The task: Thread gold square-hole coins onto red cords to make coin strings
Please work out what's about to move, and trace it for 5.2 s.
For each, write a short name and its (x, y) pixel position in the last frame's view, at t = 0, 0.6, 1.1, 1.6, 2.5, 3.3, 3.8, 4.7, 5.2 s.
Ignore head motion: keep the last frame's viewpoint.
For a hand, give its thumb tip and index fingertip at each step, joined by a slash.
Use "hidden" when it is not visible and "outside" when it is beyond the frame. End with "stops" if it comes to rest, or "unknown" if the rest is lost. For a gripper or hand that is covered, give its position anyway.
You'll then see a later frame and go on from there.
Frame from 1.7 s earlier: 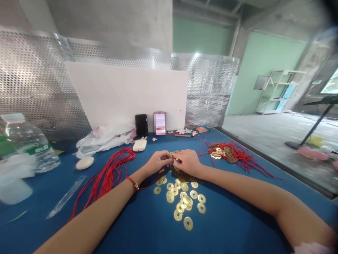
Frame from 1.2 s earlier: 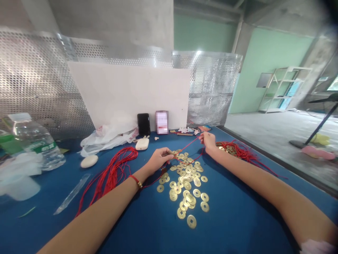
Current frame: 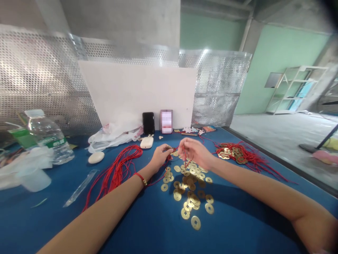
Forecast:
left hand: (174, 149)/(172, 152) (174, 149)/(172, 152) (175, 149)/(173, 152) (174, 148)/(172, 151) (173, 147)/(171, 150) (173, 147)/(172, 151) (173, 147)/(172, 151) (177, 150)/(175, 153) (179, 154)/(178, 156)
right hand: (183, 144)/(182, 147) (223, 109)/(222, 109) (178, 157)/(184, 164) (178, 161)/(185, 167) (179, 159)/(185, 165) (180, 156)/(188, 162) (180, 154)/(187, 162) (178, 155)/(181, 153) (177, 154)/(180, 155)

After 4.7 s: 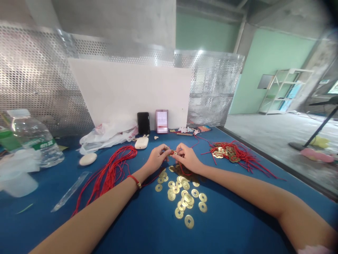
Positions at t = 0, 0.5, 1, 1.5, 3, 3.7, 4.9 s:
red cord threaded with gold coins: (173, 155) (173, 154) (174, 155) (175, 155) (174, 154) (165, 152) hidden
left hand: (172, 150)/(170, 154) (174, 154)/(173, 157) (174, 154)/(173, 156) (174, 153)/(173, 156) (170, 151)/(168, 153) (164, 151)/(164, 153) (146, 147)/(144, 142)

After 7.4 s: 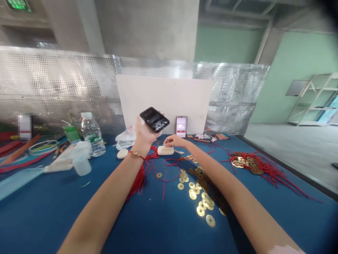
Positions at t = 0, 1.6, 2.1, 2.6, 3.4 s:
black smartphone: (154, 119) hidden hidden (245, 212) (244, 211)

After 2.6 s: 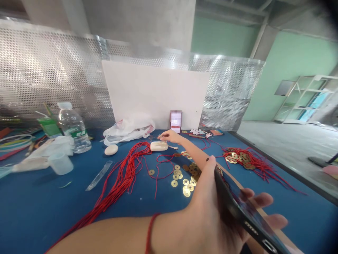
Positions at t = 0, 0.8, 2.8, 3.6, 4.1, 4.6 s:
black smartphone: (247, 215) (246, 215) (242, 215) (189, 151) (180, 162) (173, 170)
cream power bank with strap: (159, 146) (159, 146) hidden hidden (180, 145) (204, 159)
left hand: (212, 161)/(241, 185) (212, 158)/(238, 182) (218, 159)/(257, 191) (176, 134)/(187, 134) unknown

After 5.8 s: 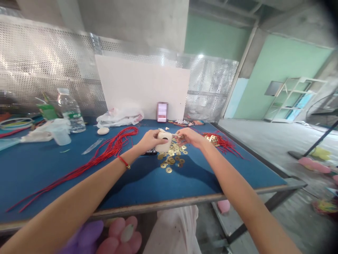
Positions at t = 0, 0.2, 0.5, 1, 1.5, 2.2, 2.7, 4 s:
cream power bank with strap: (164, 142) (164, 142) (165, 142) (168, 142) (166, 141) (166, 149) (169, 154) (163, 149)
left hand: (169, 141)/(167, 137) (169, 143)/(168, 137) (170, 141)/(170, 137) (158, 126)/(173, 133) (160, 127)/(176, 133) (166, 136)/(174, 143) (169, 132)/(179, 152) (169, 132)/(172, 153)
right hand: (176, 135)/(177, 138) (173, 135)/(177, 140) (176, 135)/(179, 137) (175, 129)/(174, 132) (176, 129)/(177, 133) (170, 135)/(170, 136) stops

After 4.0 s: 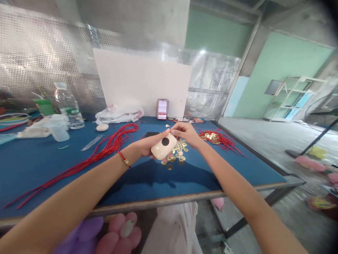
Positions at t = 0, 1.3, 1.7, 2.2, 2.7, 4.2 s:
cream power bank with strap: (164, 146) (157, 138) (162, 148) (163, 150) (174, 148) (161, 112)
left hand: (171, 129)/(173, 150) (160, 126)/(166, 132) (168, 132)/(170, 135) (176, 135)/(171, 137) (173, 136)/(174, 136) (177, 144)/(181, 159)
right hand: (171, 133)/(171, 133) (169, 134)/(170, 133) (173, 129)/(174, 131) (173, 126)/(176, 128) (177, 122)/(179, 125) (160, 94)/(162, 96)

